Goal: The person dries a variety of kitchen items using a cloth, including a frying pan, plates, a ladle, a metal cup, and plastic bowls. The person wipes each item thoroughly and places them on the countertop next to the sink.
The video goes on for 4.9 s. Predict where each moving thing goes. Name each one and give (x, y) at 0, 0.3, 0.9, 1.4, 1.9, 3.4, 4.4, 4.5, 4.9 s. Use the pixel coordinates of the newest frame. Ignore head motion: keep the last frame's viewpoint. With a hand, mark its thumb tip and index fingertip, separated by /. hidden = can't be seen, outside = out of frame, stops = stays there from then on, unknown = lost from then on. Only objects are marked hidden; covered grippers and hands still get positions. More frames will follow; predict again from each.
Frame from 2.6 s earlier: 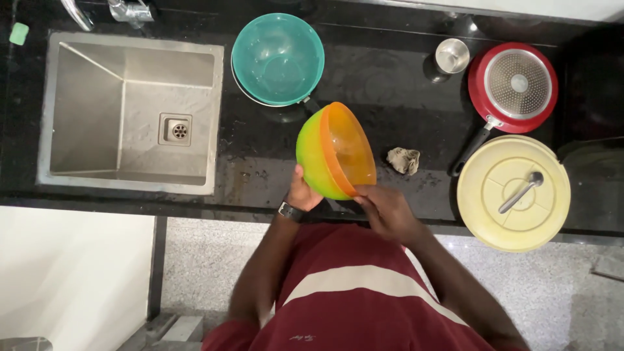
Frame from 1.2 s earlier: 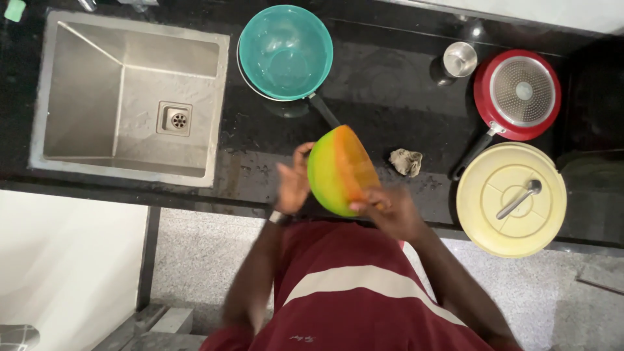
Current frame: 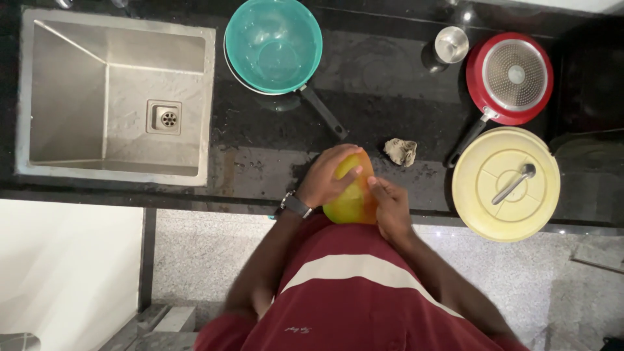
green plastic bowl: (346, 189) (348, 192) (350, 145) (336, 140) (362, 142) (371, 175) (355, 162) (347, 165) (340, 183)
orange plastic bowl: (361, 185) (362, 187) (372, 144) (356, 140) (377, 139) (379, 167) (371, 162) (359, 165) (356, 179)
left hand: (359, 169)/(358, 148) (357, 174)/(357, 152) (335, 168)/(329, 127) (303, 138)/(343, 140) (377, 208)/(366, 147) (388, 211)/(380, 153) (361, 155)/(351, 133) (352, 148)/(344, 134) (363, 158)/(354, 140)
right hand: (371, 179)/(358, 181) (376, 179)/(369, 190) (383, 166)/(374, 155) (359, 194)/(349, 179) (377, 165)/(373, 156) (386, 145)/(380, 164) (356, 171)/(342, 159) (356, 167)/(344, 158) (355, 196)/(348, 188)

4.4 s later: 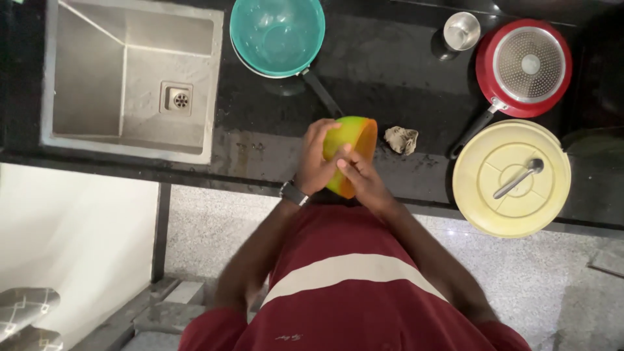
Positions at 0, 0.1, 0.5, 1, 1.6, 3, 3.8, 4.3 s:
green plastic bowl: (343, 156) (335, 159) (328, 176) (336, 182) (353, 179) (349, 147) (337, 168) (332, 172)
orange plastic bowl: (360, 156) (348, 159) (345, 173) (349, 176) (369, 177) (370, 148) (351, 168) (346, 167)
left hand: (348, 149)/(340, 125) (341, 141)/(333, 126) (352, 152)/(347, 132) (347, 163)/(342, 140) (372, 182)/(360, 133) (327, 129)/(350, 121) (360, 146)/(358, 128) (346, 127)/(349, 119)
right hand: (343, 165)/(332, 151) (345, 161)/(334, 151) (342, 190)/(336, 182) (354, 191)/(352, 194) (363, 134)/(344, 153) (364, 193)/(372, 192) (348, 184)/(341, 181) (337, 177)/(333, 187)

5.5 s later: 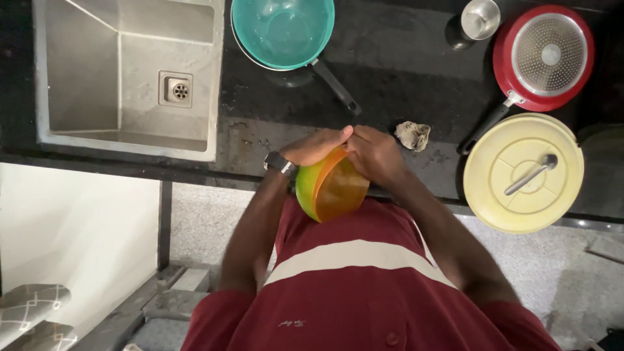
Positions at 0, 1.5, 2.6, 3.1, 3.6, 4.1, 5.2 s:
green plastic bowl: (318, 186) (344, 173) (333, 156) (345, 167) (345, 170) (358, 170) (377, 175)
orange plastic bowl: (339, 184) (363, 173) (351, 150) (358, 167) (361, 169) (366, 165) (385, 167)
left hand: (346, 130)/(349, 155) (351, 132)/(357, 122) (298, 126)/(322, 122) (363, 131)/(364, 121) (373, 127)/(373, 122) (378, 127)/(366, 133) (395, 152)/(373, 123)
right hand: (347, 149)/(348, 144) (359, 125)/(341, 138) (356, 179)/(352, 181) (367, 142)/(351, 146) (355, 178)/(345, 153) (374, 167)/(366, 178) (408, 157)/(398, 172)

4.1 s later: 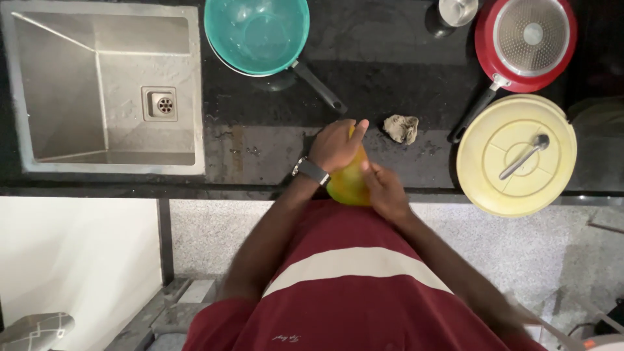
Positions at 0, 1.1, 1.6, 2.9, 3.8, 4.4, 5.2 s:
green plastic bowl: (347, 170) (367, 173) (370, 170) (377, 175) (326, 153) (342, 169) (332, 162)
orange plastic bowl: (355, 164) (375, 165) (381, 166) (382, 163) (315, 160) (327, 164) (322, 154)
left hand: (364, 125)/(354, 130) (383, 148)/(360, 120) (372, 139)/(376, 130) (380, 161)/(372, 136) (359, 163)/(350, 144) (319, 134)/(326, 148) (289, 143)/(305, 148)
right hand: (363, 166)/(356, 177) (397, 153)/(388, 169) (401, 149)/(392, 162) (399, 138)/(402, 141) (358, 159)/(353, 142) (334, 151)/(327, 135) (354, 125)/(348, 126)

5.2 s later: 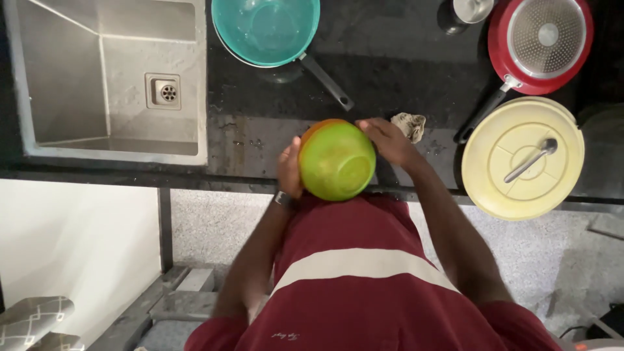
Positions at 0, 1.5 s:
green plastic bowl: (338, 161) (353, 188)
orange plastic bowl: (329, 152) (310, 142)
left hand: (295, 139)/(311, 145) (273, 122)/(287, 128)
right hand: (363, 124)/(356, 125) (366, 154)/(370, 160)

